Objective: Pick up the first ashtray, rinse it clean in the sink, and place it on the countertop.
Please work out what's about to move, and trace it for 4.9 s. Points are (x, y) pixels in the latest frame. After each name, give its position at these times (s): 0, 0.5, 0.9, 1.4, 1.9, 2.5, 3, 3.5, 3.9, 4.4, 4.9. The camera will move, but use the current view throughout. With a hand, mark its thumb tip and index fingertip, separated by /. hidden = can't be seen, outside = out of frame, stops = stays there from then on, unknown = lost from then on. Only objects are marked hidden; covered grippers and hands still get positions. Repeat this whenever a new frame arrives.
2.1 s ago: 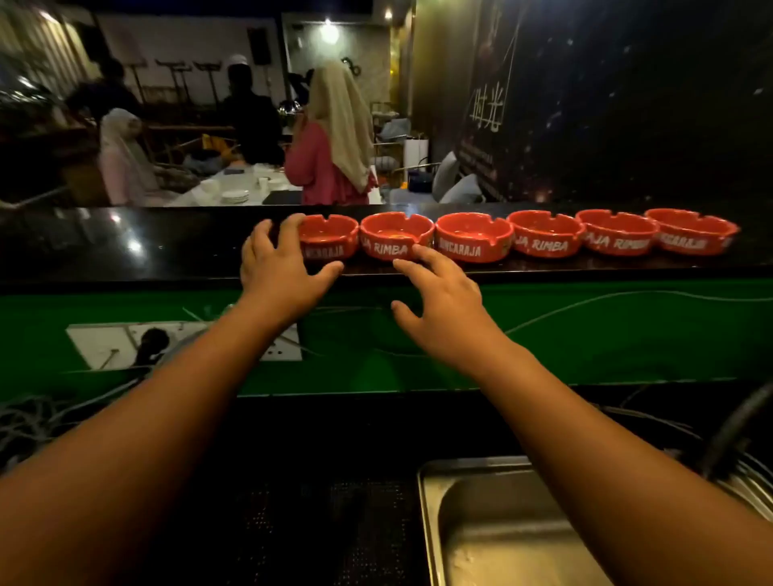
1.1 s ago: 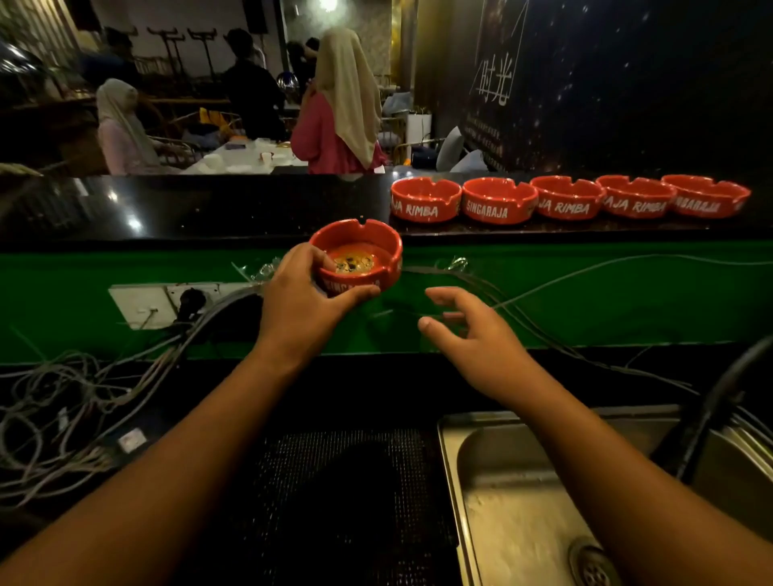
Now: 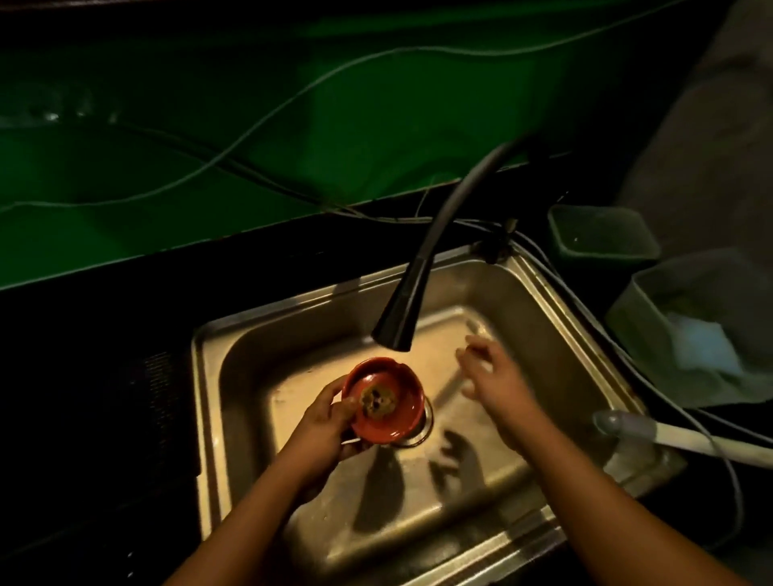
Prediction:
red ashtray: (383, 400) (398, 374) (400, 368) (382, 408) (355, 431) (365, 435) (362, 426) (375, 413) (376, 398) (379, 398) (376, 413)
left hand: (360, 396)/(365, 380) (369, 363)/(378, 346) (374, 358)/(381, 340) (352, 393)/(366, 380) (305, 426)/(317, 414) (313, 468)/(320, 451) (331, 425)/(353, 433) (338, 398)/(369, 400) (346, 382)/(381, 397) (365, 405)/(363, 384) (372, 413)/(352, 372)
right hand: (457, 351)/(462, 337) (497, 256)/(497, 252) (486, 246)/(484, 240) (401, 353)/(390, 362) (377, 417)/(369, 406) (382, 425)/(381, 407) (363, 435)/(374, 400) (383, 394)/(403, 375) (358, 425)/(363, 397) (394, 394)/(393, 369) (378, 403)/(363, 388)

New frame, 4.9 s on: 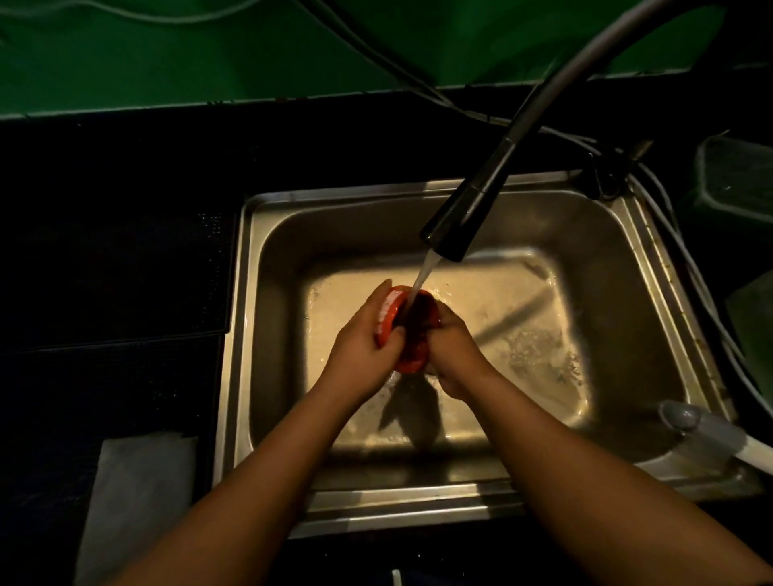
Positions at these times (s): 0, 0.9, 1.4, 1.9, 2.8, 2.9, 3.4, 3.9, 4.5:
red ashtray: (407, 327) (406, 317) (410, 322) (429, 320) (428, 324) (430, 318) (417, 334) (370, 363) (138, 328)
left hand: (402, 324)/(393, 278) (377, 293)/(391, 297) (395, 304)/(414, 302) (378, 307)/(387, 306) (451, 298)/(453, 276) (457, 301)/(443, 292) (408, 290)/(417, 333) (387, 386)/(391, 350) (154, 314)/(178, 297)
right hand: (412, 318)/(401, 299) (424, 290)/(411, 297) (390, 343)/(388, 310) (444, 327)/(444, 311) (416, 318)/(407, 315) (417, 318)/(399, 333) (453, 305)/(426, 332) (417, 351)/(399, 370) (288, 358)/(289, 350)

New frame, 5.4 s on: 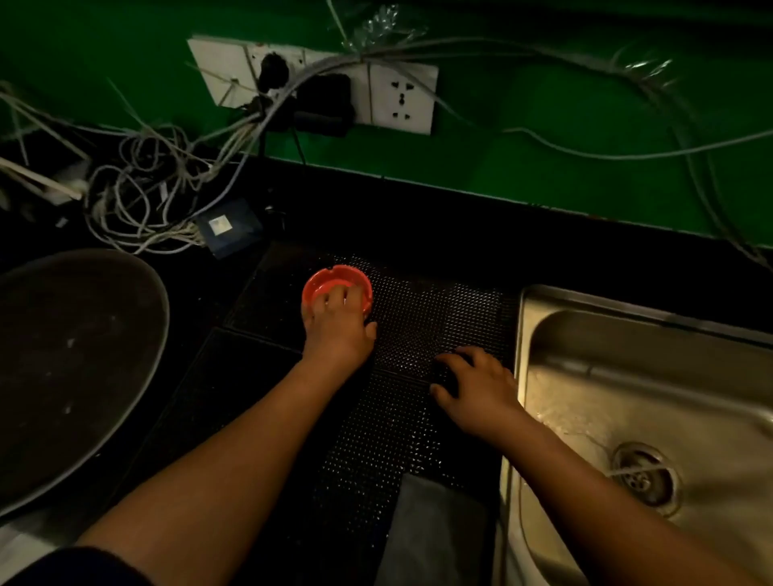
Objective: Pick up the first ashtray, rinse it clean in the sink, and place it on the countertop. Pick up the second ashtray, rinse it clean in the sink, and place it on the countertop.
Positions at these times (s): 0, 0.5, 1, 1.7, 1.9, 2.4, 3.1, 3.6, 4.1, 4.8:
red ashtray: hidden outside outside (711, 176) (675, 343) (711, 449) (696, 455) (713, 453) (675, 449) (607, 483)
left hand: (373, 322)/(357, 289) (660, 110)/(644, 81) outside (641, 245)/(631, 195) (624, 398)/(612, 354) (666, 493)/(643, 438) (644, 404)/(683, 444) (717, 482)/(707, 451) (680, 460)/(652, 471) (591, 471)/(573, 445)
right hand: (429, 382)/(435, 349) (687, 101)/(679, 87) (754, 35)/outside outside/(693, 198) (735, 349)/(665, 338) (718, 461)/(696, 450) (700, 489)/(693, 446) (719, 448)/(671, 437) (697, 479)/(680, 463) (624, 496)/(616, 480)

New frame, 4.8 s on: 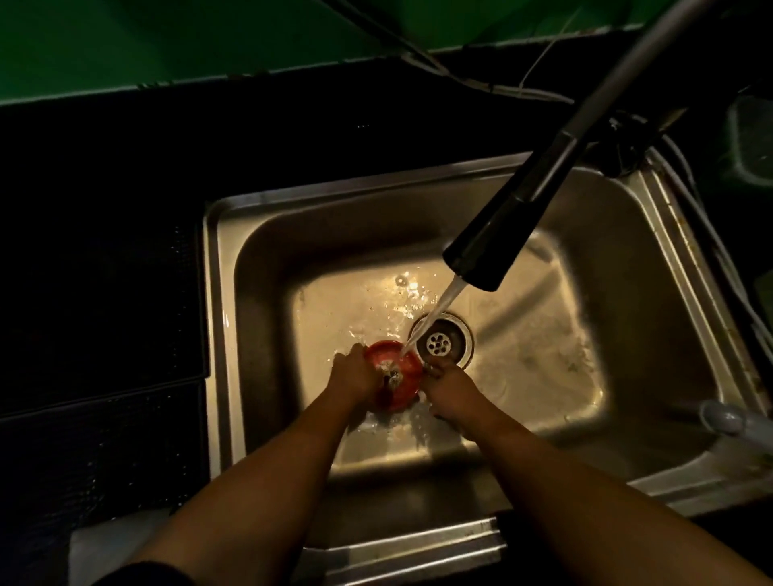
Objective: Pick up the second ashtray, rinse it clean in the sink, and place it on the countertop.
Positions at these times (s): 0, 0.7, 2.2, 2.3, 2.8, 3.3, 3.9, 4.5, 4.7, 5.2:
red ashtray: (391, 376) (401, 354) (391, 351) (392, 358) (397, 367) (414, 345) (420, 349) (376, 355) (408, 355) (440, 348)
left hand: (378, 370)/(366, 348) (405, 350)/(400, 337) (352, 322)/(404, 338) (353, 313)/(409, 335) (375, 350)/(385, 318) (404, 368)/(394, 301) (426, 262)/(414, 308) (394, 327)/(395, 319) (441, 390)/(435, 347) (443, 386)/(431, 338)
right hand: (411, 379)/(410, 363) (425, 350)/(412, 333) (377, 375)/(384, 322) (383, 397)/(374, 336) (420, 366)/(416, 329) (431, 333)/(418, 293) (450, 324)/(383, 374) (397, 314)/(375, 328) (448, 295)/(386, 326) (460, 311)/(418, 316)

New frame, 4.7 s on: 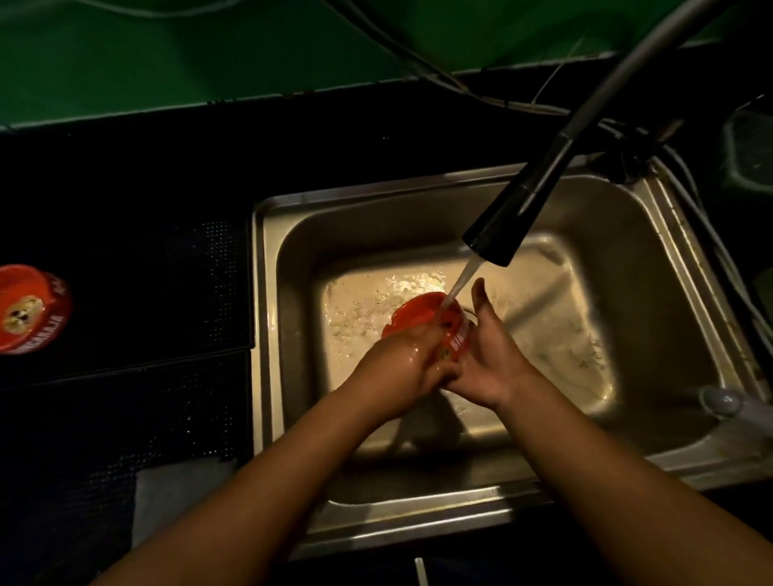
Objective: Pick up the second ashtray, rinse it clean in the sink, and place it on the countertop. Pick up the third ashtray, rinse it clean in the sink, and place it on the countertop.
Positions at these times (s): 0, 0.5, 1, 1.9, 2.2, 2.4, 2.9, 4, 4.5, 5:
red ashtray: (429, 327) (455, 322) (438, 314) (365, 394) (185, 388) (86, 395) (92, 299) (105, 295) stops
red ashtray: hidden hidden hidden hidden hidden hidden hidden outside outside (208, 101)
left hand: (456, 364)/(451, 328) (459, 362)/(449, 321) (405, 279)/(429, 293) (339, 365)/(343, 354) (154, 375)/(166, 364) (60, 383)/(68, 367) (126, 334)/(123, 292) outside outside (212, 208)/(189, 163)
right hand: (464, 281)/(408, 310) (475, 297)/(437, 302) (458, 277)/(424, 291) (381, 364)/(373, 362) (191, 348)/(205, 361) (135, 333)/(140, 350) (179, 359)/(191, 310) outside outside (332, 84)/(270, 108)

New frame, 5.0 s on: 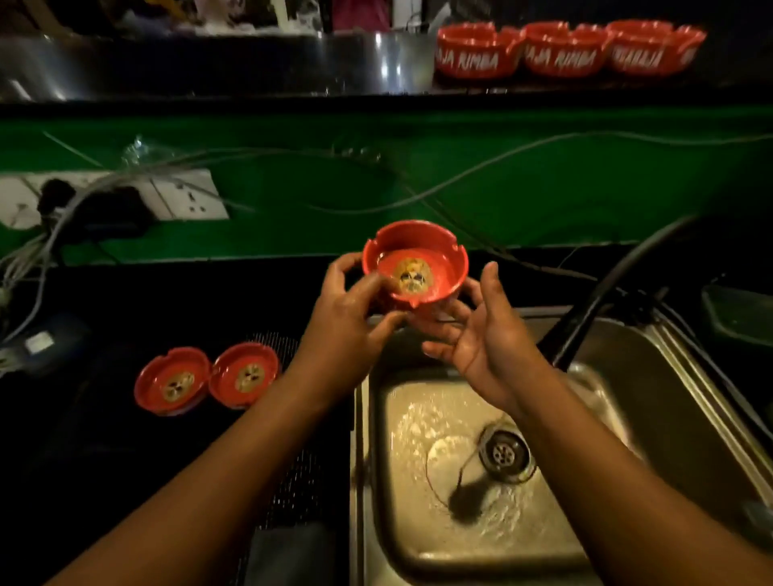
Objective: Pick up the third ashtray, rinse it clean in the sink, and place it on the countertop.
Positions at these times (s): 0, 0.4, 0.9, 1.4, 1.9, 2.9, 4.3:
red ashtray: (415, 265) (467, 422) (487, 440) (488, 421) (491, 426) (495, 449) (491, 429)
left hand: (403, 315)/(395, 292) (453, 460)/(450, 426) (438, 413)/(448, 418) (457, 386)/(494, 413) (485, 395)/(488, 406) (466, 405)/(467, 401) (489, 377)/(486, 410)
right hand: (491, 265)/(439, 268) (486, 426)/(473, 420) (500, 437)/(493, 433) (508, 441)/(495, 404) (491, 405)/(491, 400) (502, 439)/(493, 436) (522, 404)/(485, 433)

